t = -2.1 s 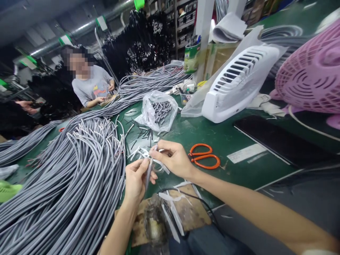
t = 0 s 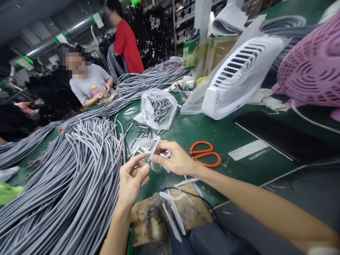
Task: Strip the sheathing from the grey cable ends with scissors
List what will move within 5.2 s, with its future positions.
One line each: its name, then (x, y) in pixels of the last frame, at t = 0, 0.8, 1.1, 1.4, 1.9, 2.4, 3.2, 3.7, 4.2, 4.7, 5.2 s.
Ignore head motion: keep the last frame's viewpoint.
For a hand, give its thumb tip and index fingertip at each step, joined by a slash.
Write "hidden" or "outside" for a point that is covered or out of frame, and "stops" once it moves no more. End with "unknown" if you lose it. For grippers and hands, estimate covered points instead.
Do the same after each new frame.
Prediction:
grey cable: (150, 157) (144, 158) (148, 156) (148, 154) (135, 151) (145, 161) (141, 179) (146, 156) (136, 162) (136, 163) (132, 161)
thin dark metal pick: (166, 154) hidden hidden hidden hidden (159, 153) (159, 160) (159, 152) (157, 156) (171, 137) (157, 158)
left hand: (147, 164)/(148, 155) (148, 161)/(148, 158) (152, 156)/(153, 157) (151, 153)/(153, 155) (134, 152)/(136, 158) (136, 151)/(138, 154) (117, 157)/(123, 163) (154, 159)/(150, 149) (132, 152)/(136, 159) (131, 154)/(133, 164) (126, 153)/(129, 161)
right hand: (149, 155)/(154, 160) (151, 149)/(158, 152) (151, 148)/(157, 152) (152, 147)/(158, 152) (171, 134)/(171, 139) (144, 158)/(147, 158) (144, 161)/(152, 165) (147, 155)/(149, 159) (146, 156)/(150, 161) (155, 139)/(155, 141) (155, 156)/(155, 163)

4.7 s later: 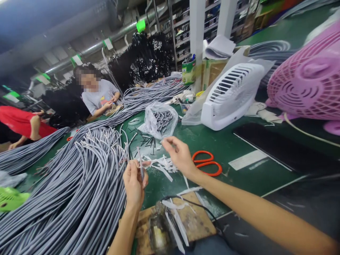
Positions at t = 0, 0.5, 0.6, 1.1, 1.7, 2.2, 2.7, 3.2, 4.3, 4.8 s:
grey cable: (141, 169) (138, 167) (142, 167) (155, 171) (152, 165) (136, 164) (147, 167) (140, 165) (143, 174) (143, 175)
thin dark metal pick: (173, 146) (160, 165) (167, 152) (163, 157) (165, 157) (158, 183) (169, 157) (164, 166) (160, 163) (160, 163)
left hand: (137, 160)/(139, 170) (133, 159)/(135, 167) (134, 160)/(138, 165) (168, 173)/(164, 185) (157, 167)/(153, 159) (139, 161)/(140, 157) (150, 168)/(152, 168) (141, 164)/(144, 160) (147, 168)/(149, 167) (147, 169)/(150, 167)
right hand: (158, 147)/(159, 149) (158, 164)/(158, 170) (157, 155)/(155, 159) (152, 158)/(156, 158) (153, 158)/(151, 160) (158, 183)/(162, 188) (154, 158)/(155, 164) (156, 162)/(148, 163) (161, 157)/(157, 159) (162, 157)/(158, 158)

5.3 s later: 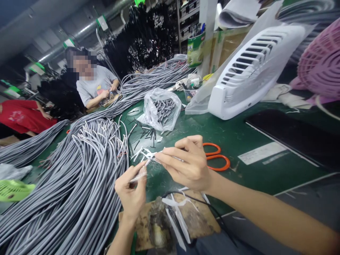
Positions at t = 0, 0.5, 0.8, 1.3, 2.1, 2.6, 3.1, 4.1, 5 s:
grey cable: (140, 174) (139, 172) (145, 174) (139, 172) (140, 171) (140, 172) (140, 172) (146, 168) (139, 163)
thin dark metal pick: (159, 160) (160, 161) (166, 158) (157, 163) (158, 162) (158, 163) (165, 160) (167, 160) (162, 163)
left hand: (144, 168)/(148, 164) (143, 167)/(149, 165) (144, 170)/(151, 166) (141, 168)/(148, 167) (140, 169)/(147, 166) (142, 168)/(149, 167) (141, 169)/(149, 167) (140, 162)/(150, 175) (140, 166)/(146, 169)
right hand: (160, 155)/(157, 157) (155, 156)/(156, 159) (152, 158)/(153, 163) (156, 156)/(153, 158) (159, 155)/(156, 159) (155, 158)/(154, 161) (149, 163)/(149, 168) (151, 161)/(153, 165) (155, 168)/(158, 172)

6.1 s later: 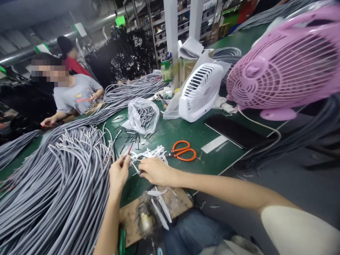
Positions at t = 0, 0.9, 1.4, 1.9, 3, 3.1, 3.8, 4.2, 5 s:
grey cable: (127, 157) (117, 160) (119, 161) (125, 160) (122, 161) (121, 160) (125, 164) (127, 161) hidden
orange-handled scissors: (180, 152) (156, 157) (139, 156) (137, 145) (143, 158) (143, 164) (146, 166) (145, 163) (151, 152)
left hand: (129, 156)/(131, 157) (121, 159)/(125, 158) (121, 159)/(127, 162) (130, 160)/(124, 155) (125, 161)/(120, 164) (123, 162)/(120, 171) (128, 165)/(127, 176) (128, 161)/(120, 161) unknown
right hand: (140, 177)/(142, 176) (151, 158)/(152, 150) (137, 157)/(137, 154) (126, 152)/(137, 147) (132, 162)/(142, 158) (134, 166)/(143, 163) (139, 165)/(146, 165) (137, 160)/(149, 164) (147, 151)/(151, 152)

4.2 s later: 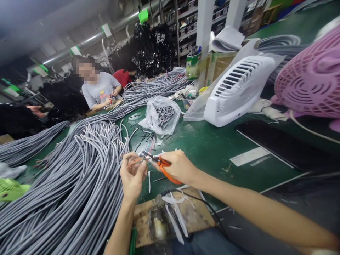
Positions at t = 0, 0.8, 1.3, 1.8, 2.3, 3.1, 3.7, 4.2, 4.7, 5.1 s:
grey cable: hidden hidden (127, 167) (129, 167) (153, 159) (148, 163) (150, 164) (149, 166) (146, 166) (150, 168)
orange-handled scissors: (162, 165) (168, 153) (185, 148) (189, 147) stops
thin dark metal pick: (160, 179) (160, 179) (160, 179) (161, 186) (177, 145) (168, 150) (163, 165) stops
right hand: (154, 160)/(167, 167) (165, 152)/(168, 154) (185, 145)/(185, 143) (169, 181)/(164, 183) (158, 144)/(158, 152) (156, 152)/(156, 148) (154, 161)/(156, 169) (154, 164)/(156, 171) (155, 162)/(157, 170) (153, 163)/(160, 176)

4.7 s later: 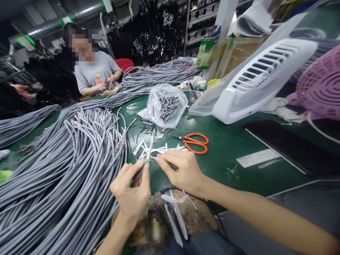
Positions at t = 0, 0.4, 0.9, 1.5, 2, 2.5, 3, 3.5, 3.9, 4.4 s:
grey cable: (146, 161) (151, 163) (142, 157) (149, 160) (141, 159) (146, 160) (139, 156) (146, 157) (136, 155) (142, 156)
thin dark metal pick: (168, 164) (167, 165) (168, 158) (166, 162) (164, 161) (166, 165) (162, 160) stops
left hand: (146, 165)/(147, 162) (150, 167)/(153, 164) (143, 159)/(145, 161) (148, 166)/(150, 167) (144, 157)/(145, 165) (150, 161)/(148, 169) (142, 157)/(141, 166) (150, 161)/(147, 163) (141, 155)/(139, 163) (146, 159)/(143, 169)
right hand: (158, 158)/(158, 167) (156, 159)/(162, 174) (158, 155)/(161, 165) (155, 157)/(164, 170) (156, 156)/(162, 170) (154, 160)/(158, 172) (152, 154)/(157, 166) (151, 158)/(157, 171) (153, 160)/(159, 173) (151, 158)/(157, 171)

